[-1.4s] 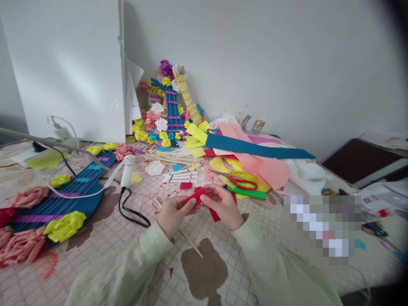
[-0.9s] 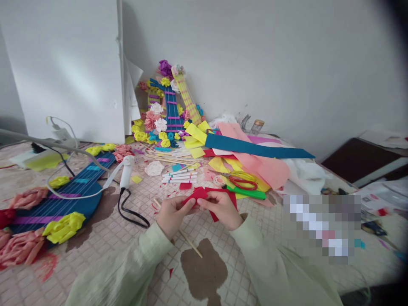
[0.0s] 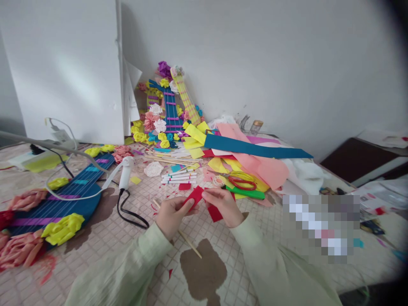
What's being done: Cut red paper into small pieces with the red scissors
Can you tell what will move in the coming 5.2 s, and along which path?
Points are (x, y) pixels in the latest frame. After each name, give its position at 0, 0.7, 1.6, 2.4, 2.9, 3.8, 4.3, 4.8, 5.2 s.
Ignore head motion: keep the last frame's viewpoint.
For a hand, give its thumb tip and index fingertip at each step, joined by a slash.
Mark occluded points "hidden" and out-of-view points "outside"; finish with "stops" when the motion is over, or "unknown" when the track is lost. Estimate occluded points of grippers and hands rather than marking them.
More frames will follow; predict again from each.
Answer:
small red paper strip: (194, 197) (191, 200) (226, 176) (200, 195) (195, 198) (192, 213) (188, 196) stops
large red paper sheet: (209, 154) (209, 154) (209, 154) (209, 154) (209, 154) (209, 154) (209, 154) (208, 152) (217, 144)
left hand: (198, 201)/(196, 204) (203, 206)/(200, 209) (201, 204)/(197, 208) (205, 207)/(201, 205) (200, 202)/(197, 210) (194, 210)/(200, 205) (202, 229)/(210, 229) stops
right hand: (201, 194)/(202, 197) (197, 201)/(200, 206) (233, 175)/(234, 182) (204, 194)/(206, 201) (203, 196)/(203, 199) (225, 159)/(223, 160) (206, 154)/(207, 151) (207, 150)/(208, 148) (216, 135)/(212, 135)

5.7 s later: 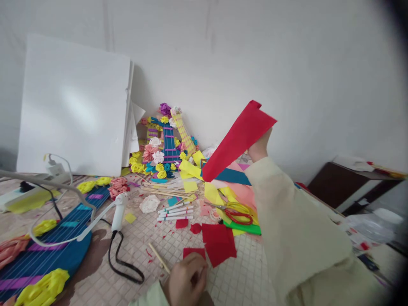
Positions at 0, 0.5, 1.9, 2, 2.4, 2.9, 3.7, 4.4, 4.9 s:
large red paper sheet: (239, 139) (234, 264) (194, 230) (194, 230) (195, 231) (196, 234) (200, 234) stops
red and yellow scissors: (233, 212) (233, 212) (233, 212) (234, 212) (235, 211) (236, 247) outside outside outside
left hand: (204, 270)/(210, 272) (186, 261)/(198, 227) (195, 240)/(200, 237) (196, 242)/(199, 237) (193, 243)/(197, 239) (195, 242)/(203, 239) (192, 241)/(197, 232) stops
right hand: (245, 120)/(244, 123) (216, 175)/(211, 173) (225, 197)/(227, 200) (233, 209)/(234, 209) (235, 215)/(234, 209) (225, 251)/(231, 264) outside outside outside

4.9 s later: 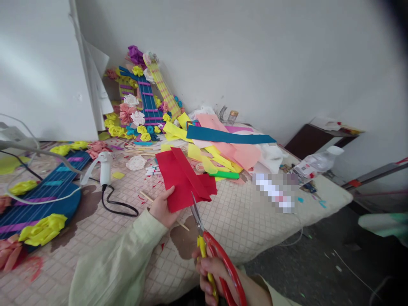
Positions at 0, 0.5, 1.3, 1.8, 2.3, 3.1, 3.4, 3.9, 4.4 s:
small red paper strip: hidden hidden hidden hidden (205, 164) (189, 183) (188, 184) (188, 184) (192, 187)
large red paper sheet: (180, 178) (177, 176) (176, 176) (177, 178) (176, 177) (172, 176) (172, 177) stops
red and yellow scissors: (204, 236) (243, 228) (252, 206) stops
left hand: (176, 187)/(180, 180) (174, 185)/(178, 176) (174, 185)/(177, 178) (175, 185)/(179, 181) (175, 186)/(180, 179) (173, 184)/(183, 177) (167, 180)/(182, 177) (177, 184)/(185, 179) (180, 187)/(186, 181)
right hand: (201, 260)/(194, 256) (246, 239)/(232, 246) (211, 178)/(203, 176) (204, 175)/(197, 171) (212, 164)/(212, 166) (185, 185)/(188, 187) (183, 189)/(187, 190) (184, 190)/(186, 192) (193, 185)/(192, 190)

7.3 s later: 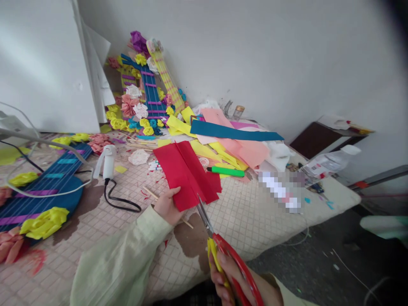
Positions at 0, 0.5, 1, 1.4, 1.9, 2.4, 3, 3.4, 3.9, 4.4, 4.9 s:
red and yellow scissors: (214, 238) (211, 233) (212, 232) (212, 233) (212, 232) (212, 233) (212, 233) (212, 234) hidden hidden (285, 211)
right hand: (214, 252)/(209, 264) (212, 246)/(211, 260) (213, 243)/(209, 258) (215, 241)/(212, 262) (217, 240)/(210, 260) stops

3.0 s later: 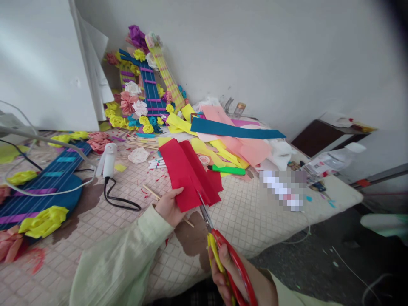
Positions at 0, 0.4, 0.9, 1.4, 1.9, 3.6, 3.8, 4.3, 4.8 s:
large red paper sheet: (189, 174) (188, 174) (189, 175) (188, 174) (187, 176) (180, 174) (180, 172) (179, 168) (181, 171)
red and yellow scissors: (213, 233) (213, 233) hidden hidden (287, 211) (287, 211) (287, 211) (287, 211) (269, 213)
left hand: (186, 189)/(189, 182) (186, 189)/(190, 182) (186, 189)/(190, 181) (185, 187)/(188, 179) (188, 188)/(192, 183) (186, 188)/(181, 193) unknown

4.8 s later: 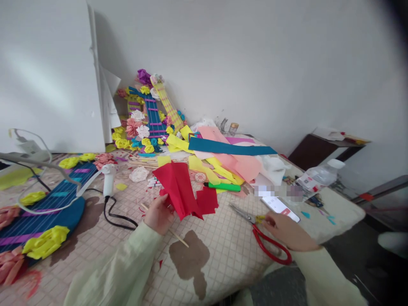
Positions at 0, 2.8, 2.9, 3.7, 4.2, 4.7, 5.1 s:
large red paper sheet: (178, 189) (194, 198) (194, 197) (194, 200) (193, 202) stops
red and yellow scissors: (260, 229) (223, 177) (230, 182) (222, 245) (218, 280) (215, 272) (215, 270)
left hand: (171, 196)/(171, 193) (187, 207)/(192, 206) (187, 208)/(191, 207) (186, 210)/(192, 209) (186, 212)/(194, 211) stops
right hand: (260, 217)/(263, 222) (213, 178)/(219, 180) (218, 181)/(224, 187) unknown

